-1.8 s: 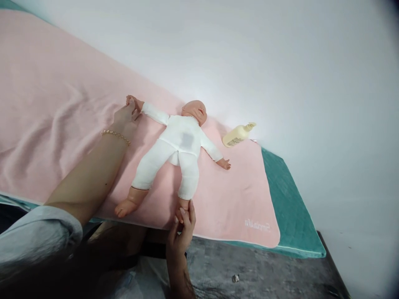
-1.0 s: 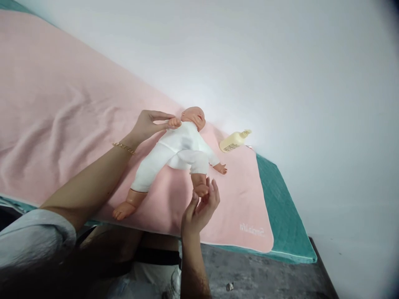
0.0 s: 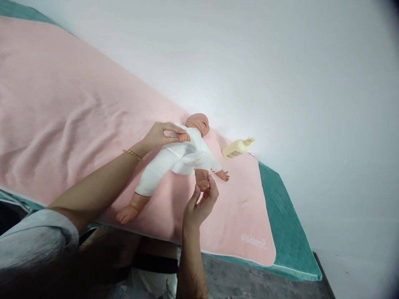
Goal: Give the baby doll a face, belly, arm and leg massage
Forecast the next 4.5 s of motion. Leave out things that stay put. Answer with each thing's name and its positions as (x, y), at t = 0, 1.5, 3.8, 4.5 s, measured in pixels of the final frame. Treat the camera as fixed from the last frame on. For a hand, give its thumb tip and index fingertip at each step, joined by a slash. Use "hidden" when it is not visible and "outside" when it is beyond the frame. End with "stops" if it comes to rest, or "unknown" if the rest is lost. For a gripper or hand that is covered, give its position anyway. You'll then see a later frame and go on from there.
left hand: (184, 140)/(185, 133) (161, 110)/(155, 106) (143, 112)/(145, 115) (148, 106)/(149, 103)
right hand: (199, 188)/(211, 178) (177, 228)/(184, 219) (174, 228)/(185, 217) (187, 223)/(195, 212)

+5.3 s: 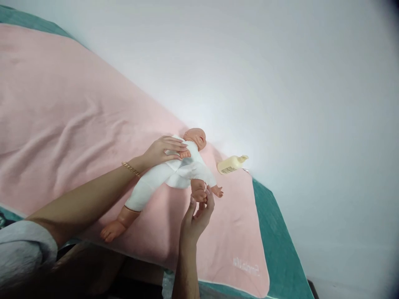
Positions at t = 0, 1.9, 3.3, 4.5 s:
left hand: (183, 157)/(186, 152) (140, 119)/(145, 122) (183, 159)/(185, 151) (143, 118)/(141, 133)
right hand: (195, 199)/(207, 190) (168, 248)/(179, 240) (196, 206)/(208, 197) (162, 252)/(170, 244)

